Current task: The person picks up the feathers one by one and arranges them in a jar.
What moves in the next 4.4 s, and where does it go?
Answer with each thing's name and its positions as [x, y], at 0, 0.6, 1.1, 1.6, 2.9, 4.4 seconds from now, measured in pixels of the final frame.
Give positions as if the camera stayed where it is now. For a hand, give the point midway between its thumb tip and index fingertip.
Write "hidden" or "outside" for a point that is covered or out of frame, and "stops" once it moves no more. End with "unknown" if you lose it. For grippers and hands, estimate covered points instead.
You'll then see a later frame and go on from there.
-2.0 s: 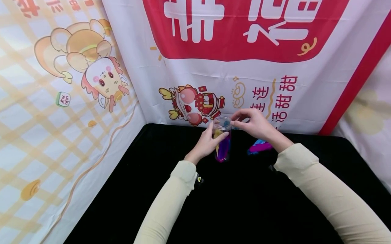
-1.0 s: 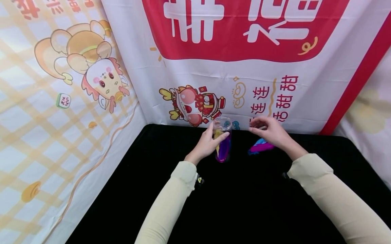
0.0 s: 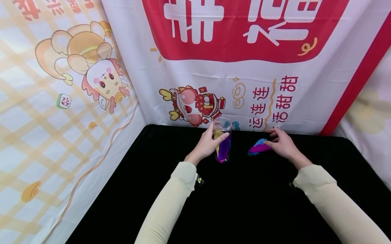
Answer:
magenta feather: [261, 148] [262, 148] [261, 148] [260, 147] [259, 141] [255, 131]
right hand: [262, 136] [274, 138] [269, 143] [267, 142] [262, 134] [255, 119]

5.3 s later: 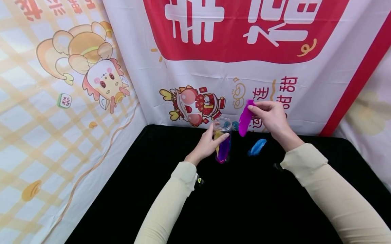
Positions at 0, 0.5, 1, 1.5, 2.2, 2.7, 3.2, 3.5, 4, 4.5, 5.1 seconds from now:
magenta feather: [246, 119] [237, 111] [232, 110] [229, 117] [226, 124] [225, 126] [223, 132] [221, 153] stops
right hand: [245, 106] [238, 100] [232, 99] [227, 108] [223, 115] [221, 117] [221, 120] [221, 119] [226, 119] [236, 122] [248, 130]

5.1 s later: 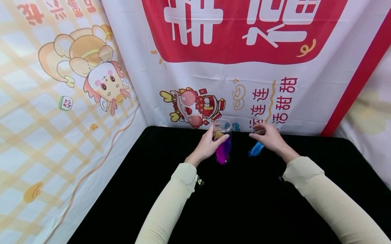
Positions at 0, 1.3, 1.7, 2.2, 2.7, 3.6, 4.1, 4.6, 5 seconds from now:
blue feather: [257, 148] [256, 148] [256, 147] [256, 146] [255, 145] [252, 140] [249, 134] [247, 128] [243, 122]
right hand: [247, 131] [263, 138] [259, 140] [257, 140] [255, 141] [251, 135] [249, 128] [247, 121] [243, 115]

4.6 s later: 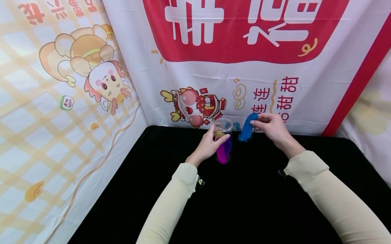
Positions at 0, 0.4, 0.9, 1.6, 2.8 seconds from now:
blue feather: [248, 127] [244, 121] [235, 113] [228, 115] [226, 126]
right hand: [248, 121] [244, 114] [236, 103] [227, 108] [224, 121]

